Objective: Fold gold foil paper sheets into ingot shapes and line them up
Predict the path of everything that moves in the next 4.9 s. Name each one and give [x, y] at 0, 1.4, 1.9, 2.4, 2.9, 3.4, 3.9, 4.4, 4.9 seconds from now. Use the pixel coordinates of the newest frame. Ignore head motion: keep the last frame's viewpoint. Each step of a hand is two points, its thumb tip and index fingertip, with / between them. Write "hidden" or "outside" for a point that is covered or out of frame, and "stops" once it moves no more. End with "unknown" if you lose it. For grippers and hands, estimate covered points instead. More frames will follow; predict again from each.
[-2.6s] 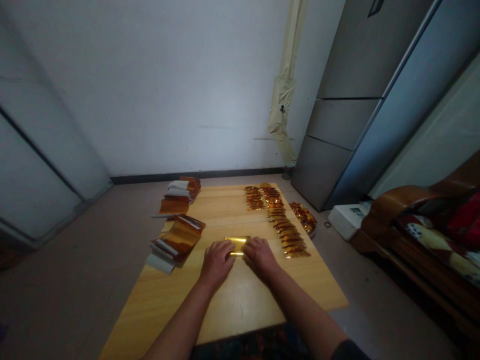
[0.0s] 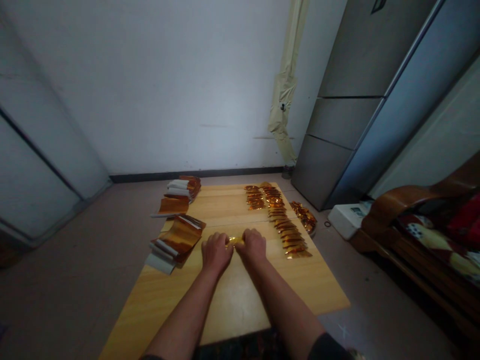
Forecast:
left hand: [230, 242]/[227, 243] [224, 244]/[227, 241] [224, 250]/[227, 252] [227, 251]/[230, 253] [228, 243]/[225, 249] [227, 244]/[224, 250] [231, 245]/[230, 247] [229, 250]/[231, 253] [229, 252]/[230, 255]
right hand: [239, 242]/[243, 239] [250, 246]/[245, 239] [248, 245]/[243, 241] [247, 247]/[245, 251] [249, 240]/[247, 244] [248, 240]/[248, 242] [245, 241]/[244, 243] [241, 243]/[244, 240] [246, 244]/[245, 241]

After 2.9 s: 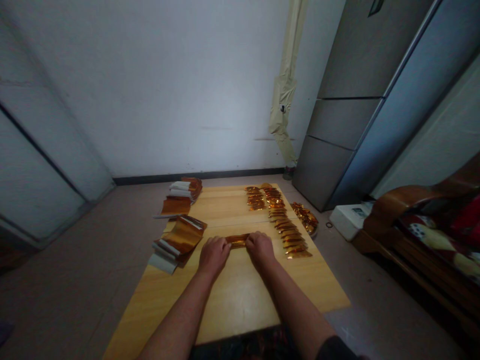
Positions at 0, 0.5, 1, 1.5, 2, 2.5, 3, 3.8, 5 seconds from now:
left hand: [229, 244]/[226, 249] [228, 244]/[225, 250] [232, 245]/[231, 247] [230, 250]/[232, 253] [230, 252]/[231, 255] [227, 255]/[230, 257] [231, 248]/[233, 248] [231, 253]/[231, 255] [226, 256]/[233, 251]
right hand: [249, 240]/[248, 244] [249, 240]/[249, 242] [246, 242]/[244, 243] [242, 243]/[245, 241] [247, 244]/[246, 241] [255, 244]/[248, 242] [251, 247]/[246, 247] [252, 249]/[250, 238] [253, 256]/[248, 253]

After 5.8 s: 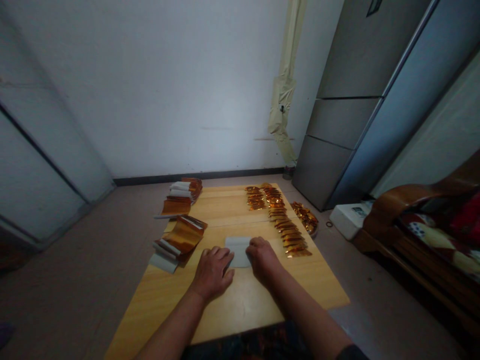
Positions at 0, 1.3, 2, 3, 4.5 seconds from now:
left hand: [231, 271]/[235, 257] [231, 254]/[233, 257] [227, 257]/[232, 253] [225, 258]/[223, 260] [226, 259]/[228, 250]
right hand: [250, 254]/[248, 258] [236, 248]/[238, 250] [239, 254]/[239, 253] [234, 260]/[230, 257] [233, 260]/[231, 249]

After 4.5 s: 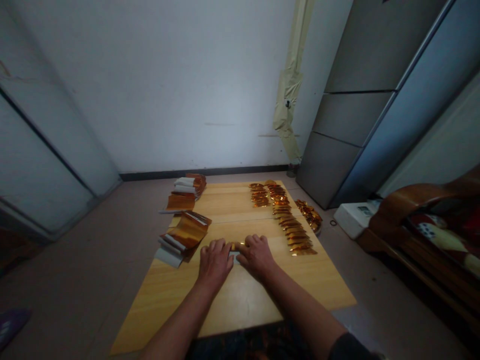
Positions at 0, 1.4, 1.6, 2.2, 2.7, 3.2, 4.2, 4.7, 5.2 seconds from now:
gold foil paper sheet: [235, 251] [241, 251] [242, 250] [242, 249] [243, 250] [245, 249] stops
left hand: [230, 255]/[232, 246] [234, 255]/[238, 251] [238, 258]/[243, 253] [242, 260]/[245, 244] [242, 264]/[243, 246] [243, 261]/[242, 245] [242, 256]/[244, 250] [239, 255]/[242, 254] [238, 257]/[243, 248]
right hand: [237, 256]/[235, 245] [246, 254]/[246, 245] [246, 254]/[246, 247] [245, 252]/[245, 249] [248, 253]/[249, 250] [258, 252]/[253, 240] [249, 252]/[249, 251] [253, 257]/[251, 257] [256, 256]/[251, 256]

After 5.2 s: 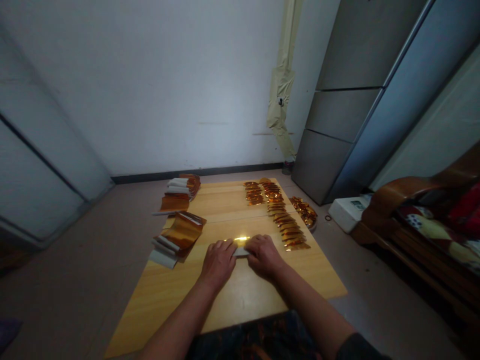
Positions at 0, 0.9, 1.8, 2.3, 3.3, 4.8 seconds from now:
gold foil paper sheet: [240, 245] [232, 244] [236, 246] [236, 246] [233, 248] [230, 248]
left hand: [233, 255]/[239, 246] [232, 257]/[236, 250] [232, 255]/[237, 245] [229, 256]/[231, 251] [232, 260]/[236, 255] [228, 268]/[236, 256]
right hand: [251, 253]/[246, 254] [231, 237]/[238, 227] [244, 254]/[239, 246] [244, 253]/[242, 256] [240, 257]/[240, 259] [242, 249]/[241, 253]

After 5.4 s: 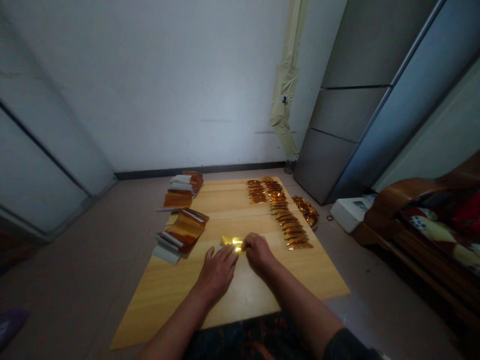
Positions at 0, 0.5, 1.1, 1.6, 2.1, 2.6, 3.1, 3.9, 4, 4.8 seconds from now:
left hand: [232, 263]/[239, 256] [230, 266]/[236, 263] [230, 267]/[235, 264] [234, 249]/[237, 247] [231, 261]/[235, 256] [233, 257]/[236, 257] [229, 261]/[236, 256] [224, 266]/[235, 260] [224, 267]/[234, 261] [225, 271]/[234, 259]
right hand: [250, 248]/[242, 250] [249, 249]/[242, 250] [243, 250]/[242, 250] [240, 256]/[241, 257] [239, 262]/[237, 263] [242, 262]/[238, 262] [238, 259]/[237, 261] [237, 248]/[237, 251] stops

